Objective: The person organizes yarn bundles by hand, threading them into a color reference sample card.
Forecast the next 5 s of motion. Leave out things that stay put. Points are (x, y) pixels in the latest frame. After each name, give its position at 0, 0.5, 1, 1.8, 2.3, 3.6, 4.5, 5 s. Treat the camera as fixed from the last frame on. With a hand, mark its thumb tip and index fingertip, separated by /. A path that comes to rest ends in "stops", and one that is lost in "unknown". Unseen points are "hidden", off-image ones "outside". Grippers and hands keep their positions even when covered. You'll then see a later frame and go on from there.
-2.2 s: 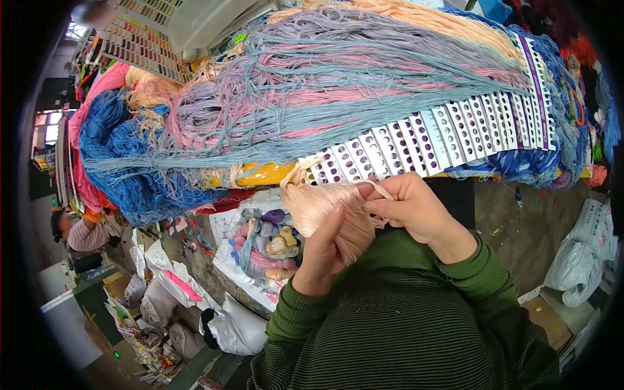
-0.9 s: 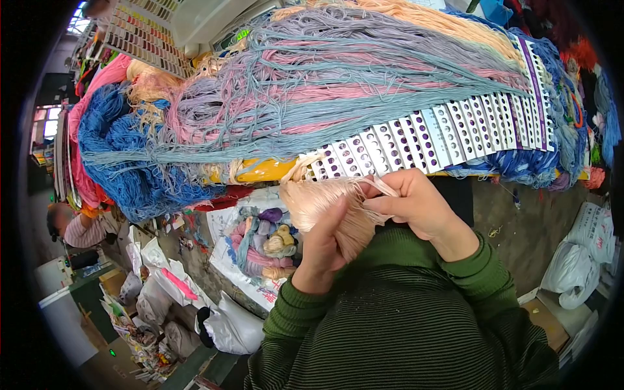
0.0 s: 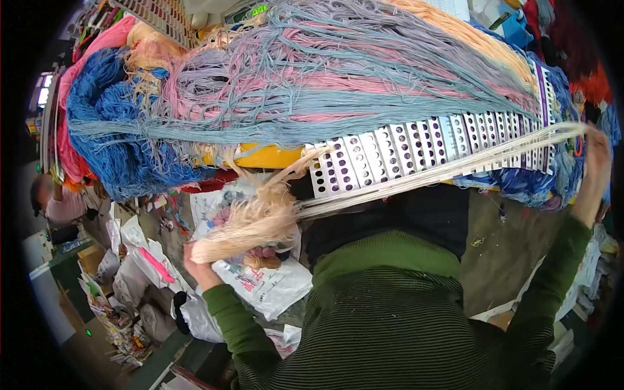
pale peach yarn bundle: (244, 232) (295, 161) (304, 158) (315, 156) (193, 198) (334, 194) (318, 197) (315, 200)
thin bunch of cream yarn strands: (453, 168) (461, 108) (454, 115) (462, 121) (227, 168) (277, 152) stops
left hand: (191, 239)/(196, 236) (347, 152)/(347, 162) (350, 152)/(352, 160) (352, 163)/(357, 155) (124, 184)/(135, 172) (359, 189)/(385, 180) (343, 192)/(367, 179) (339, 200)/(370, 175)
right hand: (594, 137)/(590, 126) (367, 145)/(369, 143) (361, 166)/(359, 146) (372, 148)/(367, 139) (353, 162)/(356, 137) (394, 192)/(382, 197) (395, 195)/(380, 200) (383, 199)/(375, 202)

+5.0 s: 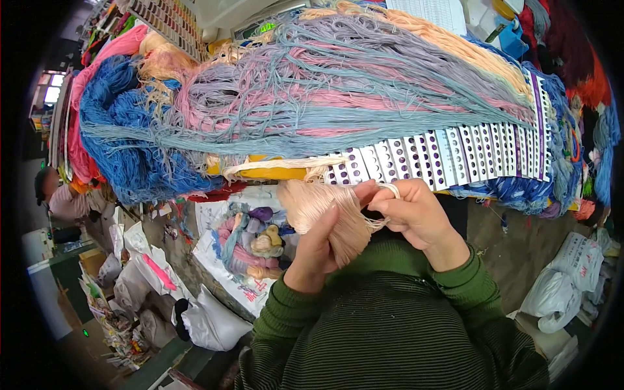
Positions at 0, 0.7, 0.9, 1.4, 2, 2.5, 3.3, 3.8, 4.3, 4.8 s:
pale peach yarn bundle: (318, 207) (319, 206) (319, 206) (319, 207) (328, 210) (330, 208) (327, 202) (246, 234) (311, 172) (316, 169)
thin bunch of cream yarn strands: hidden hidden hidden hidden hidden hidden (408, 212) (530, 134) (459, 111) (454, 112)
left hand: (339, 206)/(369, 185) (353, 202)/(371, 187) (355, 202)/(371, 190) (351, 201)/(369, 188) (351, 208)/(375, 191) (355, 202)/(365, 189) (360, 213)/(361, 219) (199, 240)/(205, 238) (364, 165)/(365, 168) (367, 159)/(369, 167)
right hand: (380, 206)/(373, 208) (380, 206)/(372, 205) (379, 205)/(372, 206) (371, 208)/(371, 212) (379, 211)/(371, 210) (384, 208)/(375, 206) (431, 214)/(430, 220) unknown

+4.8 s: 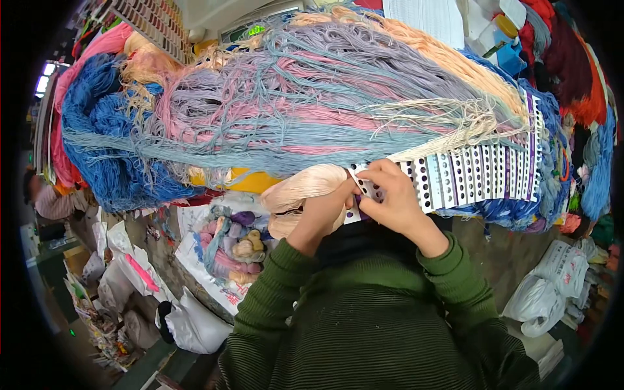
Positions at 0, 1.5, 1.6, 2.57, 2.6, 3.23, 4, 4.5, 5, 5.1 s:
pale peach yarn bundle: (300, 190) (205, 235) (246, 243) (316, 237) (316, 237) (310, 239) stops
thin bunch of cream yarn strands: (449, 139) (276, 185) stops
left hand: (353, 181)/(355, 189) (179, 233)/(201, 216) (240, 238)/(271, 217) (359, 237)/(382, 226) (359, 235)/(381, 225) (352, 238)/(368, 220) (340, 247)/(371, 224) (349, 241)/(370, 224) stops
right hand: (366, 198)/(364, 177) (355, 198)/(361, 180) (358, 205)/(362, 194) (381, 240)/(368, 242) (382, 240)/(369, 241) (368, 245)/(362, 247) (370, 247)/(361, 246) (374, 255)/(368, 256) (373, 252)/(361, 241) (375, 247)/(363, 237)

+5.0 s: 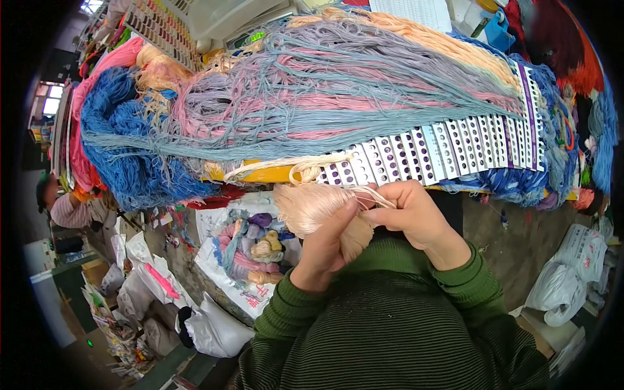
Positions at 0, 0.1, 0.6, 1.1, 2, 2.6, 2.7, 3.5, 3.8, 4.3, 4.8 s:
pale peach yarn bundle: (314, 208) (314, 207) (318, 209) (315, 208) (248, 231) (316, 167) (315, 166) (314, 156) (294, 168) (222, 210) (333, 207)
thin bunch of cream yarn strands: hidden hidden hidden hidden (492, 147) (466, 108) (461, 113) (462, 122) (434, 132) (296, 158) (296, 158)
left hand: (350, 202)/(369, 188) (348, 202)/(368, 188) (345, 208)/(368, 185) (351, 205)/(369, 185) (198, 240)/(201, 233) (368, 161)/(372, 166) (367, 161)/(371, 167) (355, 154)/(360, 148) (316, 166)/(324, 163) (192, 201)/(212, 189) (342, 191)/(374, 178)
right hand: (372, 212)/(361, 204) (374, 208)/(363, 201) (369, 206)/(365, 208) (371, 204)/(361, 202) (593, 110)/(589, 106) (384, 162)/(382, 144) (378, 172)/(377, 146) (385, 158)/(382, 147) (375, 164)/(378, 142) (372, 168)/(376, 146) (376, 197)/(368, 199)

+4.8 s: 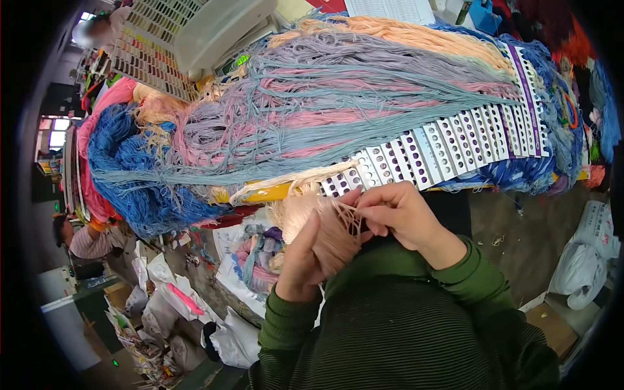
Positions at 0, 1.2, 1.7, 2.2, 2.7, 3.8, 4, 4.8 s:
pale peach yarn bundle: (320, 226) (317, 220) (313, 219) (308, 222) (310, 222) (307, 226) (308, 226) (287, 216)
left hand: (323, 212)/(360, 193) (339, 213)/(361, 203) (343, 214)/(362, 204) (343, 214)/(361, 203) (349, 218)/(361, 204) (324, 218)/(359, 199) (334, 220)/(363, 199) (280, 229)/(295, 222)
right hand: (363, 212)/(355, 214) (371, 215)/(364, 216) (374, 211)/(366, 214) (372, 213)/(364, 215) (368, 218)/(362, 218) (370, 213)/(359, 211) (363, 219)/(357, 219) (414, 174)/(410, 173)

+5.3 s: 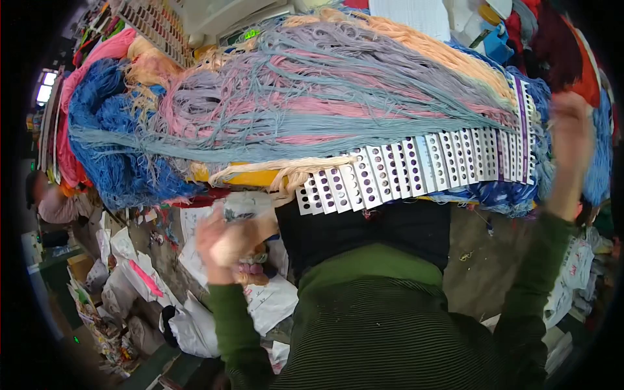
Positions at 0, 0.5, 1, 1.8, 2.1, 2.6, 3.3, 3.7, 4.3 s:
pale peach yarn bundle: (239, 239) (303, 176) (311, 169) (291, 161) (219, 209) (136, 254) (333, 221) stops
thin bunch of cream yarn strands: (421, 150) (463, 115) (462, 119) (415, 135) (293, 159) (326, 166) stops
left hand: (208, 228)/(217, 216) (375, 167)/(377, 171) (371, 157)/(373, 159) (317, 163)/(324, 164) (154, 177)/(169, 164) (88, 267)/(98, 241) (369, 216)/(389, 200) (373, 215)/(393, 203) (375, 217)/(398, 215)
right hand: (560, 107)/(552, 101) (391, 160)/(390, 149) (393, 172)/(391, 153) (379, 173)/(382, 150) (377, 173)/(380, 150) (375, 175)/(379, 153) (397, 217)/(388, 217) (393, 224)/(385, 224) (399, 220)/(388, 224)

